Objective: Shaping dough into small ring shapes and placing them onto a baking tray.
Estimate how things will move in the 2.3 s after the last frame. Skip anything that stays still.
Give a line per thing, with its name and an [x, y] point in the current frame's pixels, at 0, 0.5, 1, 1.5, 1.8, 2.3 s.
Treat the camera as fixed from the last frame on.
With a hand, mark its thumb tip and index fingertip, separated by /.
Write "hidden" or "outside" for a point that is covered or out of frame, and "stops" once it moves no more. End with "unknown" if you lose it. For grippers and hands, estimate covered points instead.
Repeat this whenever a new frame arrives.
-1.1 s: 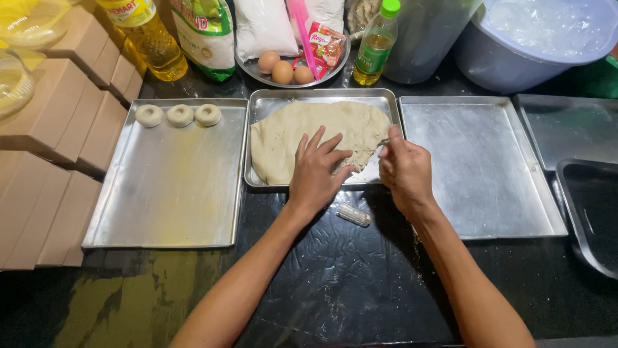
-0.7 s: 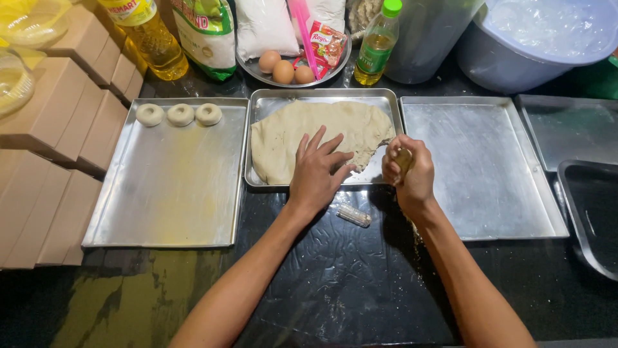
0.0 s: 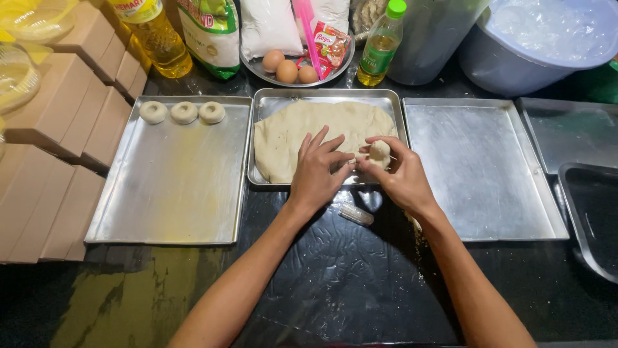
small piece of dough: [380, 154] [377, 155] [377, 156] [371, 158] [371, 159] [356, 166]
left hand: [351, 168]/[353, 159] [352, 168]/[351, 162] [358, 161]/[359, 149] [365, 170]/[369, 148] [356, 159]/[358, 133] [336, 149]/[343, 131]
right hand: [362, 163]/[365, 143] [361, 163]/[366, 143] [378, 146]/[368, 142] [373, 149]/[357, 146] [371, 153]/[359, 145] [345, 184]/[341, 156]

